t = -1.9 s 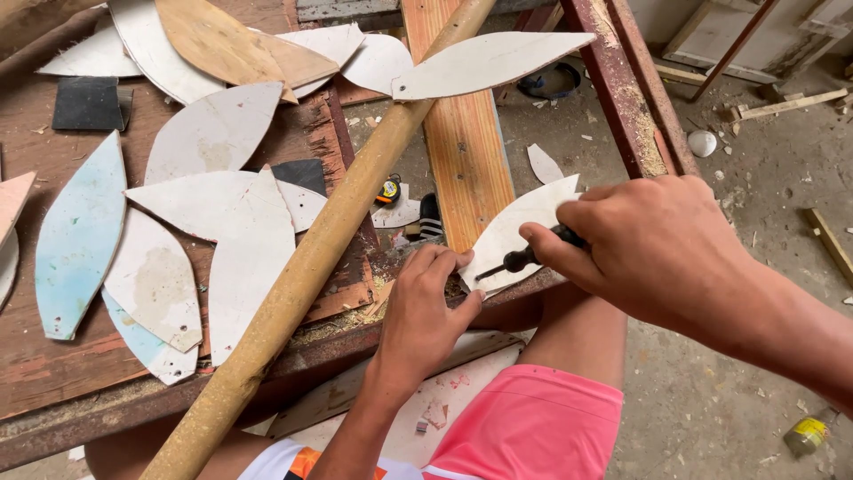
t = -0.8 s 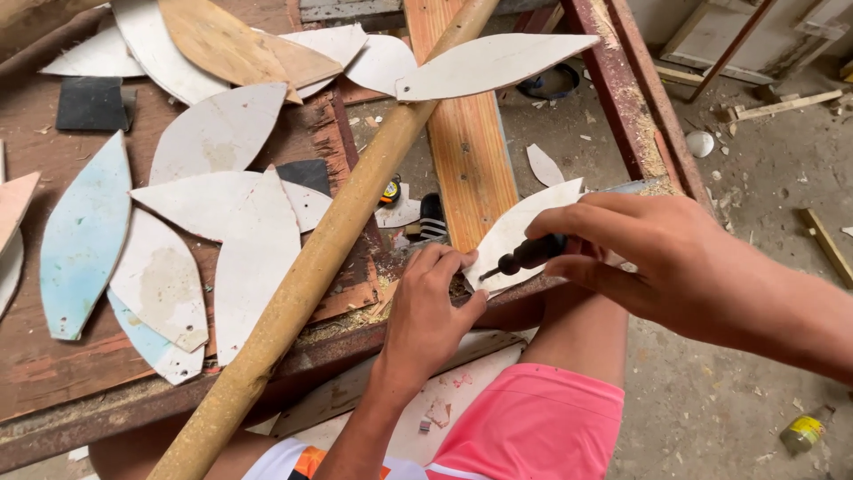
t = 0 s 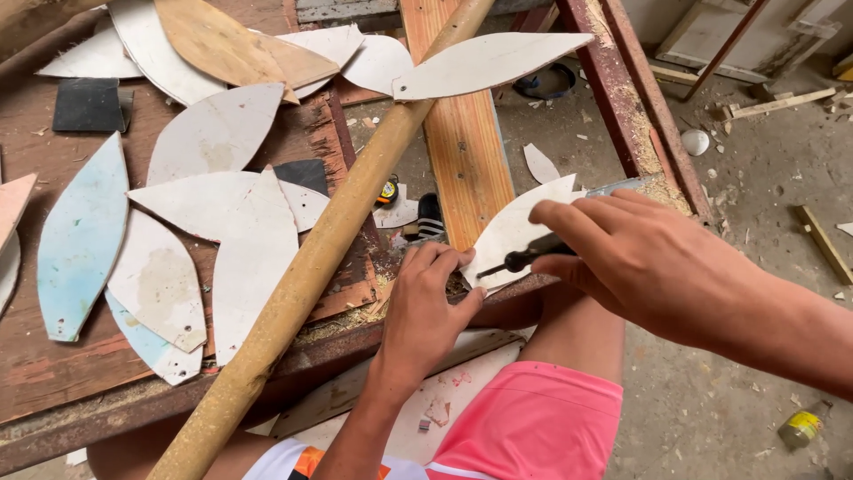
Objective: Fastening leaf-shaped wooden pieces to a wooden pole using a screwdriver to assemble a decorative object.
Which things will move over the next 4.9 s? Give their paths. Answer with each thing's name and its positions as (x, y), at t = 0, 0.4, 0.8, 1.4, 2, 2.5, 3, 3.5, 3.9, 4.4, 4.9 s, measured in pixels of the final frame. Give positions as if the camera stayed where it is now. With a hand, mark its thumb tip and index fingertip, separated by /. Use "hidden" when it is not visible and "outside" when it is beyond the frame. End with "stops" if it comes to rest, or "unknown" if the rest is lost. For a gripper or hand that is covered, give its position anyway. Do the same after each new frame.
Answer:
black-handled screwdriver: (533, 252) (530, 258) (518, 248) (526, 254) (535, 258) (528, 252) (516, 262) (531, 257) (518, 257) (524, 257) (525, 251)
right hand: (545, 267)/(547, 225) (535, 257)/(602, 256) (551, 262)/(529, 221) (533, 269)/(541, 237) (529, 258)/(598, 260) (532, 261)/(585, 244) (542, 274)/(509, 236) (523, 248)/(605, 259) (572, 258)/(535, 233) (512, 248)/(568, 245) (561, 257)/(544, 223)

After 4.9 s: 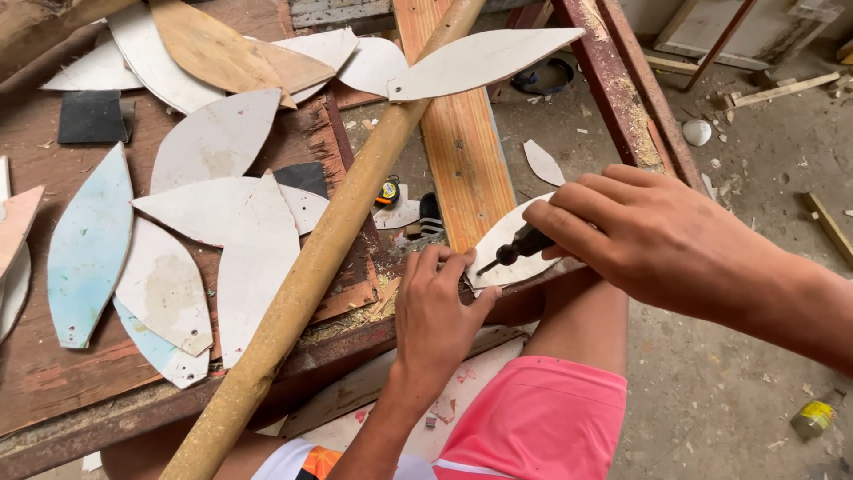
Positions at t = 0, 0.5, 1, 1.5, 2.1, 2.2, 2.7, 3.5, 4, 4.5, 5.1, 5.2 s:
black-handled screwdriver: (520, 247) (524, 251) (570, 250) (586, 297) (575, 292) (573, 291) (563, 287) (566, 298) (604, 287) stops
stained white leaf-shaped wooden piece with screw head: (512, 236) (517, 235) (513, 226) (480, 228) (517, 269) (510, 273) (491, 304) (418, 285) (424, 275) (410, 271) (421, 272) (421, 271)
plain white leaf-shaped wooden piece: hidden hidden hidden (539, 226) (591, 270) (585, 274) (530, 290) (502, 310) (535, 296) (541, 288) stops
left hand: (493, 289)/(470, 256) (491, 286)/(470, 257) (497, 291)/(464, 257) (426, 262)/(416, 249) (447, 307)/(424, 323) (442, 318)/(421, 330) (521, 361)/(479, 263) (388, 264)/(358, 239) (383, 268)/(352, 240) (372, 274)/(360, 251) (411, 285)/(406, 247) (412, 284)/(405, 246)
right hand: (555, 252)/(537, 219) (524, 250)/(583, 237) (601, 239)/(640, 256) (623, 247)/(610, 245) (650, 259)/(585, 215) (619, 258)/(591, 227) (534, 270)/(547, 294) (571, 259)/(573, 278) (609, 251)/(617, 273) (619, 250)/(629, 263) stops

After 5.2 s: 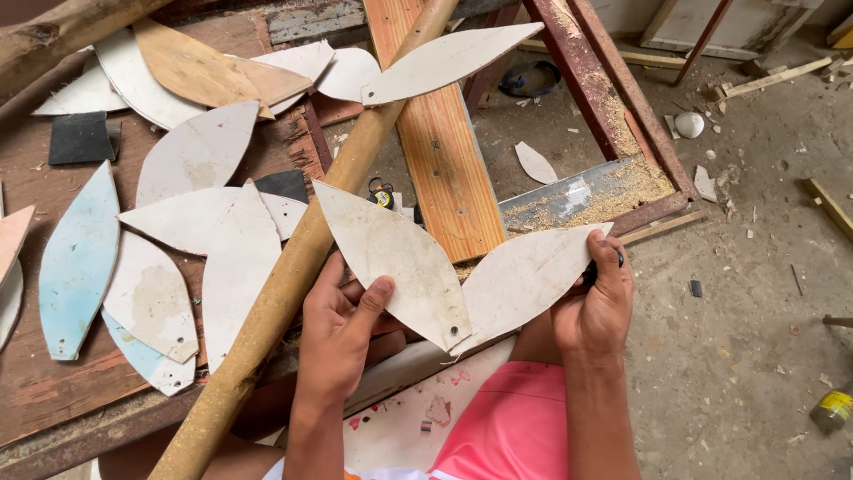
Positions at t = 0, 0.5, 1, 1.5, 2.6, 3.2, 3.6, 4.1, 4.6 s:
black-handled screwdriver: (590, 273) (579, 268) (524, 281) (509, 298) (500, 289) (499, 289) (501, 290) (498, 293) (496, 296)
stained white leaf-shaped wooden piece with screw head: (396, 265) (386, 259) (372, 251) (363, 253) (362, 243) stops
plain white leaf-shaped wooden piece: (522, 280) (520, 263) (510, 223) (505, 226) (494, 227) stops
left hand: (386, 278)/(381, 242) (380, 276)/(369, 244) (370, 270)/(354, 239) (392, 276)/(397, 265) (405, 279)/(415, 285) (401, 275)/(412, 272) (394, 276)/(400, 283) (392, 274)/(407, 278) (393, 274)/(409, 273)
right hand: (595, 237)/(603, 248) (585, 236)/(590, 247) (501, 263)/(512, 259) (483, 273)/(497, 274) (474, 268)/(494, 275) (473, 268)/(491, 275) (478, 269)/(496, 278) (477, 271)/(500, 287) (477, 266)/(501, 286)

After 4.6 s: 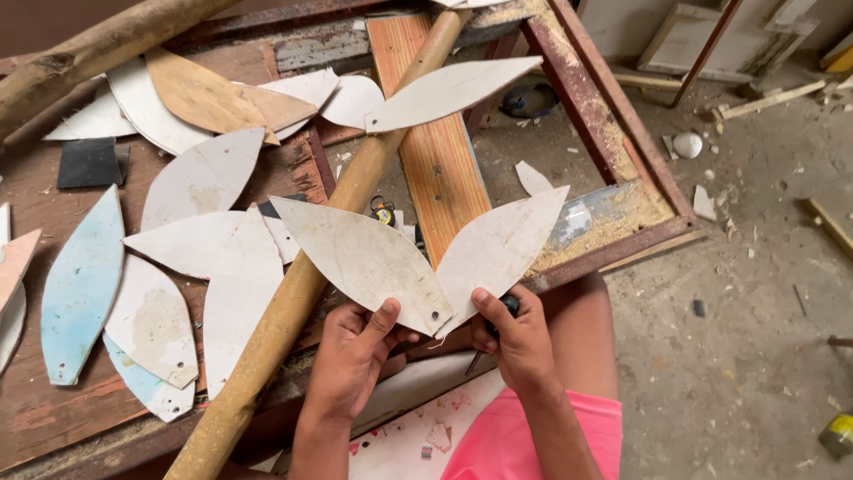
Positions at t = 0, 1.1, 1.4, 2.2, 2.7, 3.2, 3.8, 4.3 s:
black-handled screwdriver: (497, 323) (493, 339) (493, 339) hidden hidden hidden hidden hidden
stained white leaf-shaped wooden piece with screw head: (365, 263) (359, 259) (355, 261) (350, 263) (356, 262) (375, 252) (351, 253) (360, 255)
plain white leaf-shaped wooden piece: (496, 253) (485, 246) (483, 245) (477, 247) (480, 251) (501, 257) (480, 239) (483, 248)
left hand: (395, 301)/(410, 299) (385, 295)/(393, 297) (380, 293)/(392, 293) (375, 297)/(382, 280) (383, 296)/(391, 282) (396, 293)/(404, 277) (373, 288)/(384, 275) (379, 290)/(390, 276)
right hand: (478, 292)/(502, 313) (512, 281)/(494, 286) (519, 280)/(489, 278) (393, 395)/(394, 378) (394, 391)/(404, 392) (404, 379)/(398, 373) (426, 381)/(428, 381) (405, 380)/(405, 380)

